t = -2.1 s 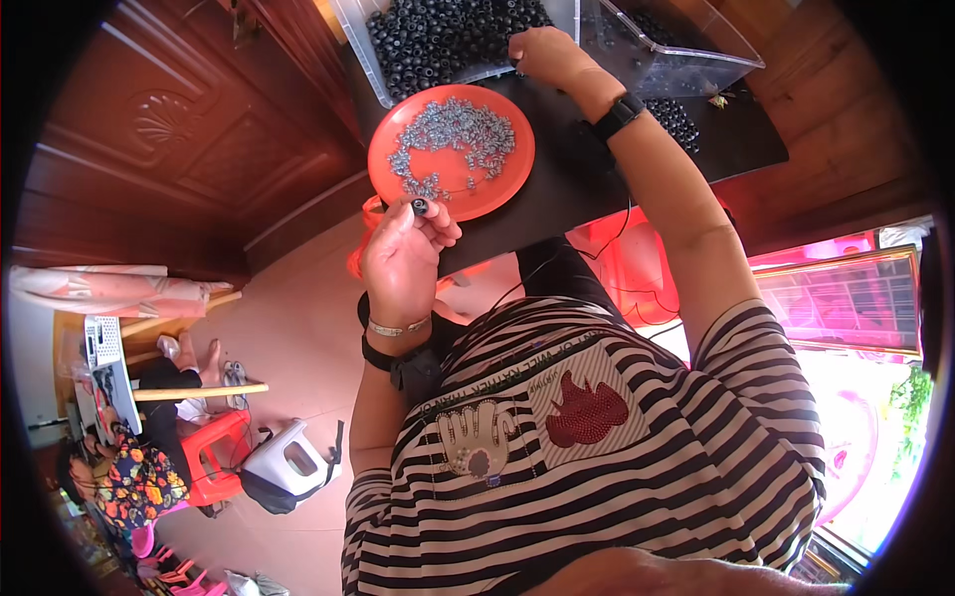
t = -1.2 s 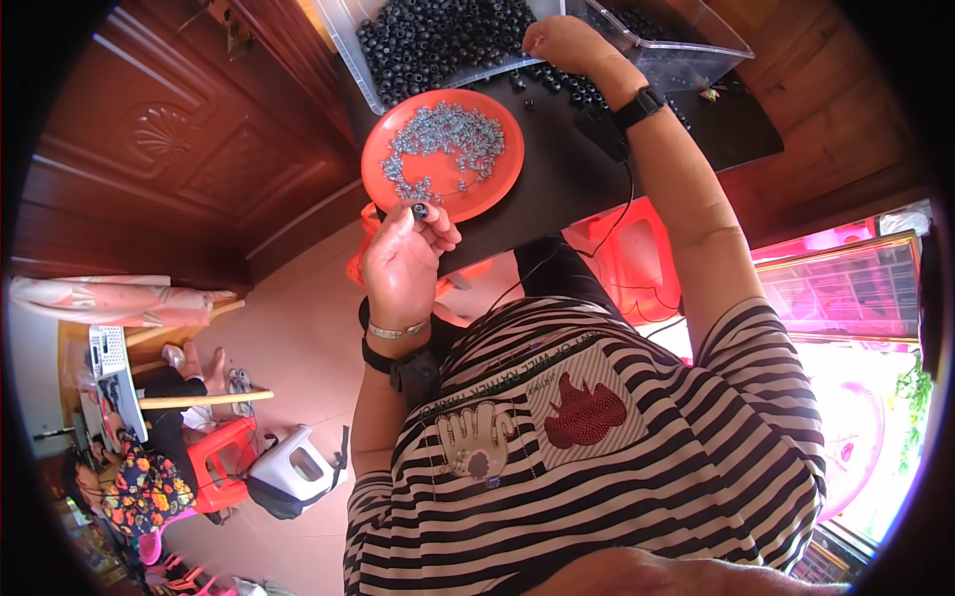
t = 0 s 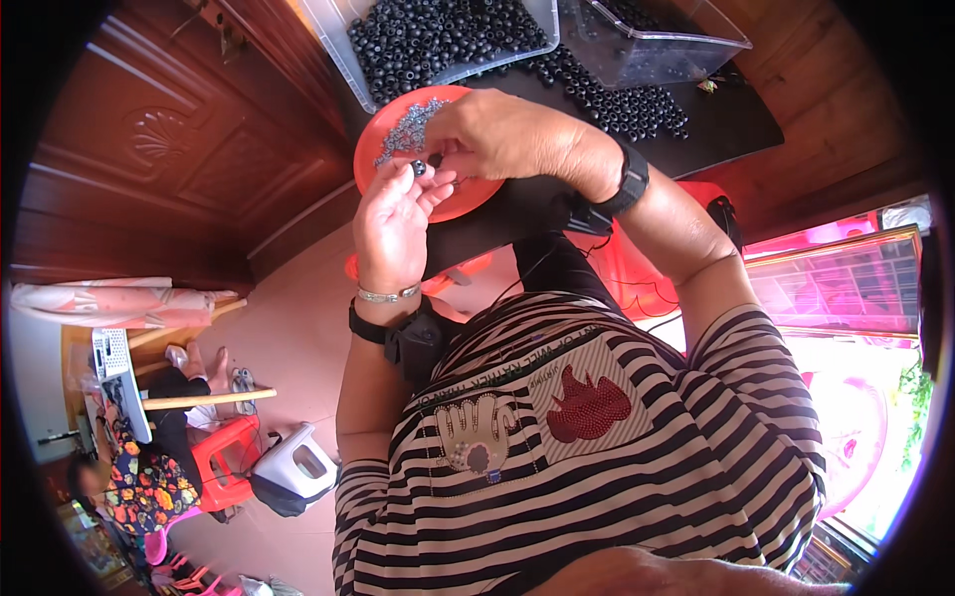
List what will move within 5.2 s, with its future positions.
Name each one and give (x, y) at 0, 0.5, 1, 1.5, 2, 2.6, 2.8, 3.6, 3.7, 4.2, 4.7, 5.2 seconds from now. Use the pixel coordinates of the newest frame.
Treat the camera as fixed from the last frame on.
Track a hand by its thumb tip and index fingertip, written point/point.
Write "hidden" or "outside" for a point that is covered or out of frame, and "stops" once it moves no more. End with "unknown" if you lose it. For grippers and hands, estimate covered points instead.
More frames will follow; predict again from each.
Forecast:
black plastic bead: (418, 168) (426, 176) (410, 167) (432, 166) (431, 179) (431, 178) (431, 180) (443, 178) (442, 179) (443, 181) (450, 187) (454, 189)
black plastic bead: (434, 159) (439, 157) (444, 155) (449, 153) (453, 149) hidden hidden (436, 164) (435, 165) (444, 172) (453, 181) (459, 186)
left hand: (397, 172)/(416, 165) (406, 178)/(430, 175) (391, 170)/(413, 159) (410, 171)/(429, 162) (411, 181)/(436, 178) (409, 181)/(434, 180) (409, 182)/(435, 184) (418, 178)/(451, 178) (419, 179)/(449, 178) (422, 177)/(439, 175) (434, 183)/(455, 182) (434, 185)/(457, 174)
right hand: (450, 166)/(439, 153) (453, 180)/(440, 166) (461, 149)/(452, 134) (462, 155)/(444, 144) (460, 159)/(453, 145) (457, 184)/(450, 174) (459, 185)/(451, 179) (449, 165)/(434, 156) (447, 169)/(434, 160) (456, 191)/(446, 168) (461, 197)/(455, 170) (459, 205)/(462, 180)

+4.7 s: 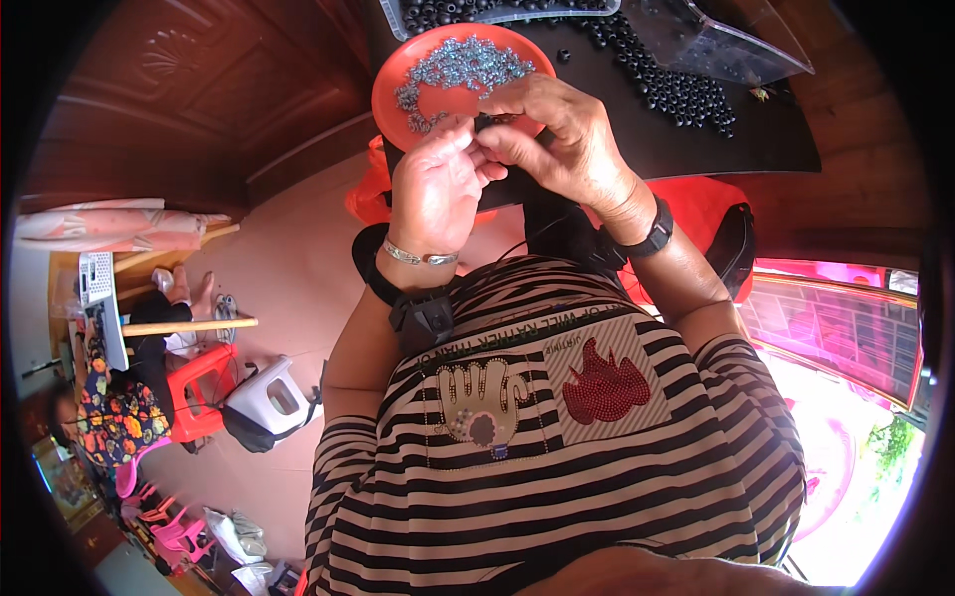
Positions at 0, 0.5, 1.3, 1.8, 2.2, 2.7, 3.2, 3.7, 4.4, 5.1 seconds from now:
black plastic bead: (497, 122) (497, 122) (497, 122) (494, 121) (486, 106) (473, 121) (461, 127) (462, 124) (411, 132) (457, 136)
left hand: (462, 120)/(486, 123) (462, 121)/(490, 115) (394, 122)/(434, 118) (391, 133)/(423, 132) (407, 125)/(441, 125) (446, 120)/(479, 109) (436, 123)/(467, 111) (437, 128)/(472, 113) (397, 137)/(423, 139) (438, 136)/(464, 145)
right hand: (491, 140)/(490, 109) (486, 148)/(496, 121) outside (506, 122)/(497, 111) (502, 114)/(492, 99) (484, 136)/(462, 89) (470, 151)/(459, 112) (470, 138)/(460, 113) outside (554, 10)/(521, 1)

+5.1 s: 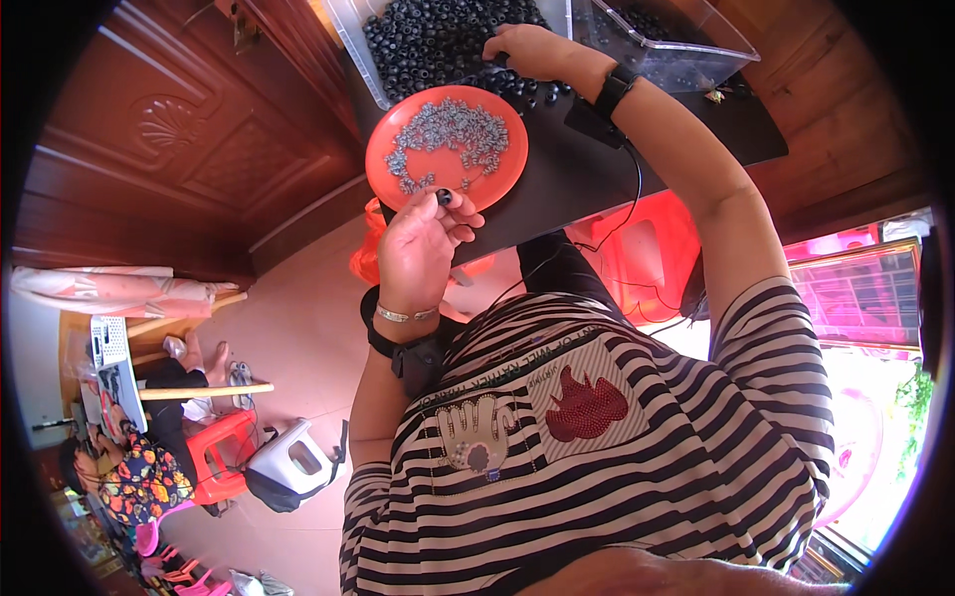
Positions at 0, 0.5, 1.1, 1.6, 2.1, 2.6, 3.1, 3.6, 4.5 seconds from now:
black plastic bead: (443, 197) (439, 195) (440, 220) (428, 236) (429, 240) (447, 234) (444, 235) stops
left hand: (427, 198)/(451, 203) (418, 196)/(444, 202) (415, 223)/(441, 222) (412, 244)/(432, 240) (409, 249)/(435, 240) (429, 232)/(457, 232) (436, 231)/(461, 235) (434, 231)/(460, 233) (424, 228)/(455, 228)
right hand: (515, 59)/(484, 56) (531, 93)/(510, 88) (514, 110)/(509, 107) (554, 62)/(540, 48) (491, 128)/(473, 109) (469, 163)/(458, 155) (444, 156)/(430, 147) (476, 129)/(467, 122) (461, 171)/(450, 163)

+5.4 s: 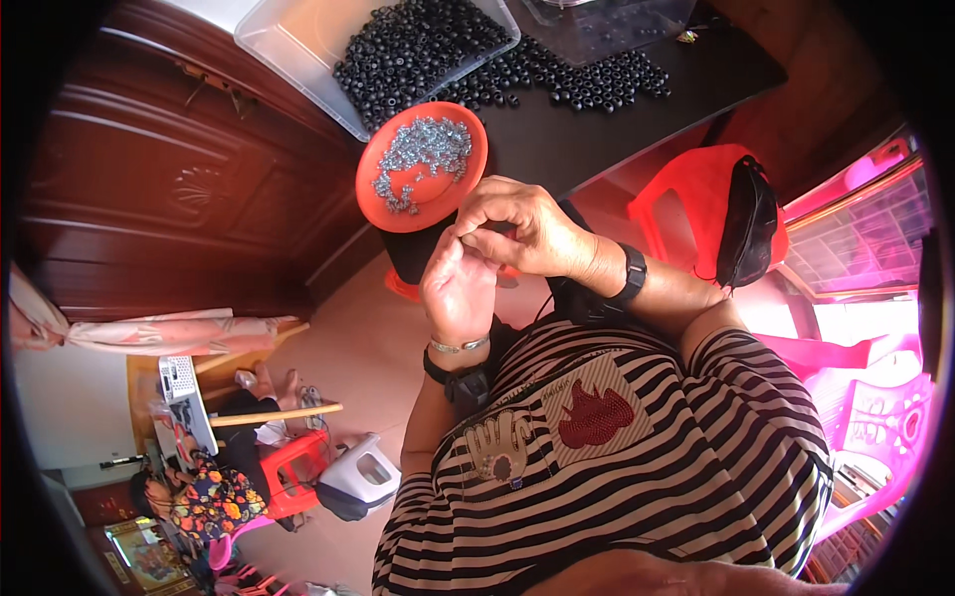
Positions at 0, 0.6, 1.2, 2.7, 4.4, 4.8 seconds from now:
black plastic bead: (440, 243) (451, 249) (449, 243) (433, 207) (427, 238) hidden
black plastic bead: hidden hidden hidden (425, 203) (433, 235) hidden
left hand: (450, 242)/(474, 208) (441, 256)/(461, 247) (435, 249)/(455, 244) (413, 207)/(439, 206) (410, 233)/(431, 217) (422, 237)/(438, 223)
right hand: (475, 238)/(466, 232) (488, 124)/(485, 115) (486, 111)/(485, 104) (437, 200)/(422, 201) (435, 248)/(421, 231) (442, 252)/(429, 236)

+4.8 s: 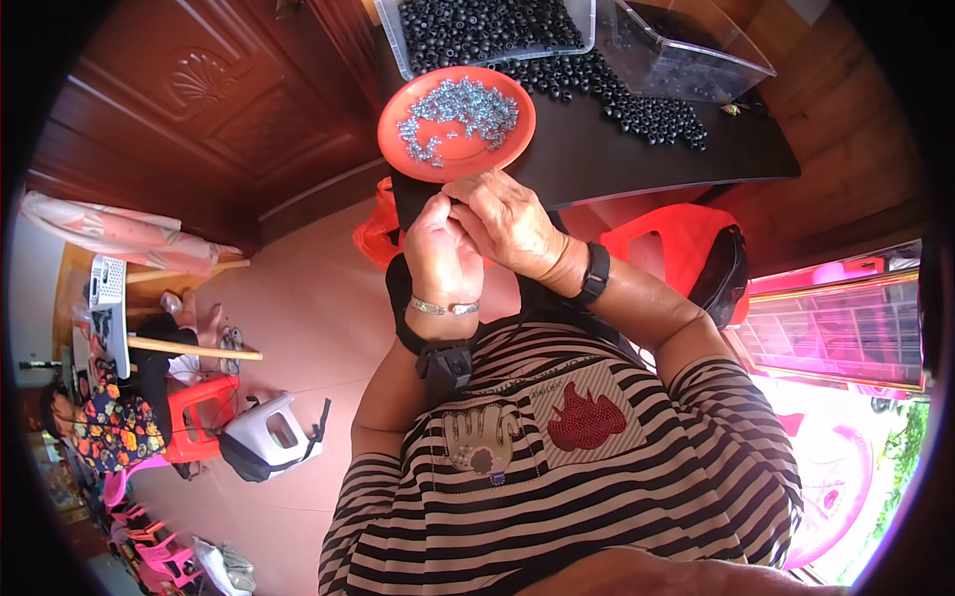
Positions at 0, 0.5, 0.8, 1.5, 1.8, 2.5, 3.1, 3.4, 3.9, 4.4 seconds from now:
black plastic bead: hidden hidden hidden (527, 110) (485, 171) (471, 191) (466, 196) (466, 200) (448, 203) (444, 201)
left hand: (437, 193)/(461, 185) (442, 176)/(485, 169) (453, 183)/(488, 184) (462, 184)/(491, 187) (464, 166)/(493, 165) (447, 190)/(471, 177) (447, 193)/(474, 176) (450, 201)/(471, 190) (432, 205)/(455, 208) (428, 202)/(451, 207)
right hand: (459, 214)/(456, 193) (573, 80)/(575, 64) (652, 8)/outside (535, 116)/(523, 110) (493, 175)/(481, 162) (485, 199)/(474, 179) (479, 207)/(466, 182) (478, 211)/(470, 191) (464, 118)/(457, 107) (481, 133)/(470, 129)

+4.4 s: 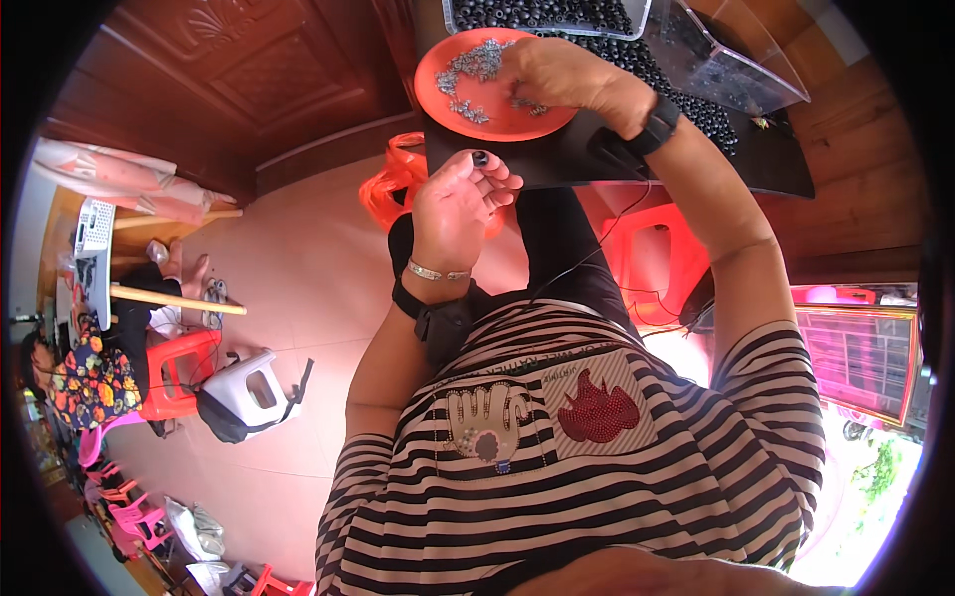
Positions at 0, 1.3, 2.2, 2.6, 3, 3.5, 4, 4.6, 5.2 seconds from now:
black plastic bead: (479, 158) (489, 137) (507, 146) (506, 160) (501, 151) (504, 148) (530, 128) (533, 145) (516, 151)
black plastic bead: hidden hidden hidden hidden hidden (573, 44) (559, 100) (539, 134) (521, 146)
small silver metal insert: hidden (506, 69) (510, 139) hidden hidden hidden hidden hidden hidden
left hand: (461, 156)/(485, 165) (473, 134)/(497, 142) (495, 141)/(512, 147) (489, 152)/(512, 151) (487, 147)/(505, 159) (489, 143)/(509, 156) (508, 118)/(537, 136) (511, 134)/(543, 147) (498, 142)/(529, 134)
right hand: (519, 97)/(507, 92) (518, 76)/(515, 66) (526, 144)/(516, 131) (533, 171)/(528, 157) (581, 64)/(573, 58) (580, 45)/(573, 35) (569, 101)/(545, 93) (552, 139)/(533, 129) (519, 169)/(518, 133)

